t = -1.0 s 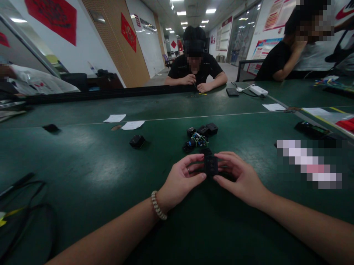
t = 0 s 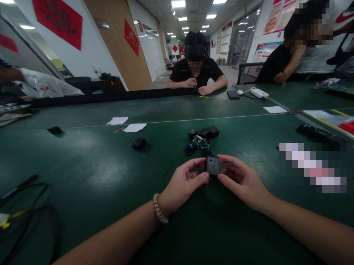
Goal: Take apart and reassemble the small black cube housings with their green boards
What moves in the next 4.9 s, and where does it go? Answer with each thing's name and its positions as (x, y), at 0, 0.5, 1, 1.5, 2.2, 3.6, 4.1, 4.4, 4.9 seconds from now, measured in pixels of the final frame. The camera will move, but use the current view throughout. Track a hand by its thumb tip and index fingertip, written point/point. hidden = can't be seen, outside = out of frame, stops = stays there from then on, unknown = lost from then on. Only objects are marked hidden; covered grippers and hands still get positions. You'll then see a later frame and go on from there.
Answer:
left hand: (210, 175)/(208, 160) (213, 184)/(210, 159) (211, 185)/(210, 164) (210, 182)/(210, 163) (208, 182)/(205, 161) (212, 180)/(206, 162) (206, 174)/(206, 161) stops
right hand: (220, 177)/(216, 158) (218, 180)/(212, 165) (220, 174)/(217, 169) (220, 177)/(215, 161) (220, 179)/(219, 168) (221, 180)/(221, 166) (220, 178)/(220, 162) (219, 178)/(215, 161) (219, 179)/(217, 166)

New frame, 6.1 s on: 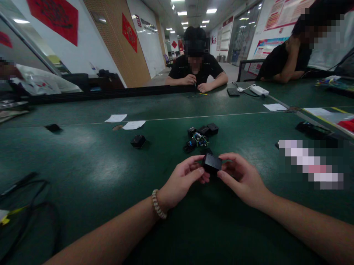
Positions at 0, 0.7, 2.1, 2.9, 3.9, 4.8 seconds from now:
black cube housing: (212, 163) (210, 165) (208, 167) (213, 167) (212, 164) (214, 172)
left hand: (206, 169)/(207, 158) (205, 167)/(206, 158) (214, 179)/(204, 161) (209, 171)/(205, 167) (208, 171)/(205, 159) (208, 168)/(207, 166)
right hand: (218, 174)/(218, 161) (220, 177)/(216, 171) (215, 183)/(212, 167) (221, 177)/(212, 159) (220, 172)/(216, 157) (217, 171)/(217, 171)

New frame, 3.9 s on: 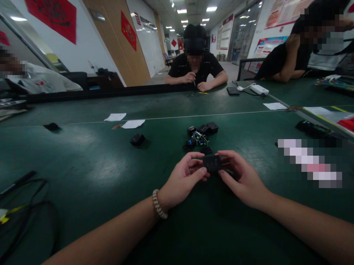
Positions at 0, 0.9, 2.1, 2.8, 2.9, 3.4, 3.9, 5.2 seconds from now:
black cube housing: (212, 163) (214, 170) (213, 163) (207, 168) (206, 169) (204, 169) (206, 170) (212, 173)
left hand: (208, 170)/(205, 158) (208, 167)/(207, 165) (207, 167)/(207, 160) (212, 177)/(207, 159) (213, 179)/(207, 159) (210, 184)/(209, 161) (210, 183)/(208, 164) (216, 183)/(209, 172)
right hand: (220, 171)/(216, 155) (217, 169)/(218, 170) (218, 173)/(220, 158) (218, 179)/(210, 167) (218, 180)/(210, 169) (218, 180)/(213, 179) (217, 180)/(213, 163) (221, 169)/(221, 171)

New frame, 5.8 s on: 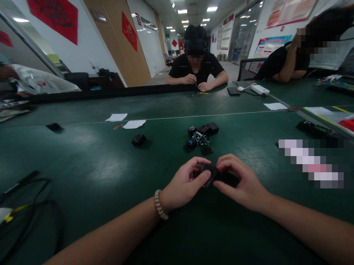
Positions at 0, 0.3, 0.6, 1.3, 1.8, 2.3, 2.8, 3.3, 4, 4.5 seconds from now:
black cube housing: (209, 174) (209, 172) (209, 170) (212, 164) (215, 165) (212, 163) (211, 166) (201, 170) (199, 173) (200, 169)
left hand: (212, 172)/(211, 166) (209, 168)/(211, 166) (210, 166)/(210, 165) (214, 180)/(206, 161) (216, 180)/(204, 171) (211, 174)/(206, 161) (215, 187)/(210, 159) (214, 184)/(206, 163) (213, 189)/(207, 165) (213, 183)/(207, 161)
right hand: (216, 182)/(217, 173) (220, 171)/(218, 168) (216, 183)/(216, 168) (219, 173)/(215, 162) (223, 164)/(218, 177) (218, 172)/(214, 167) (215, 178)/(215, 174) (217, 182)/(213, 185) (207, 148)/(205, 141) (206, 142)/(205, 140)

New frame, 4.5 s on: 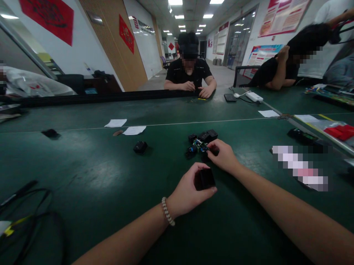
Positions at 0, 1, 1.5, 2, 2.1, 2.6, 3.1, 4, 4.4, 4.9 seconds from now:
small green circuit board: (204, 149) (227, 177) (227, 177) (224, 178) (224, 179) (223, 180) (223, 179) (224, 182) (224, 183) (222, 179)
right hand: (208, 151)/(207, 149) (228, 176)/(226, 167) (227, 186)/(223, 170) (225, 186)/(221, 171) (225, 186)/(221, 172) (226, 182)/(222, 170) (225, 186)/(224, 170) (226, 178)/(223, 171) (226, 178)/(223, 172) (225, 185)/(223, 170)

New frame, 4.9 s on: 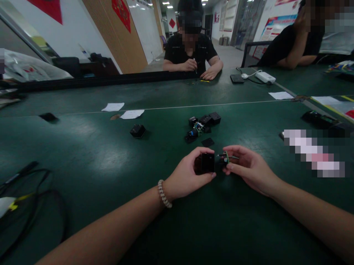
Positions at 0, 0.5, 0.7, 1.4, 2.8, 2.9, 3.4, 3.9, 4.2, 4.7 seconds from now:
right hand: (226, 168)/(224, 152) (224, 172)/(223, 156) (225, 170)/(224, 156) (227, 165)/(226, 157) (227, 164)/(224, 149) (227, 162)/(224, 149) (227, 163)/(224, 150) (225, 168)/(223, 152) (227, 160)/(224, 151) (229, 154)/(228, 158)

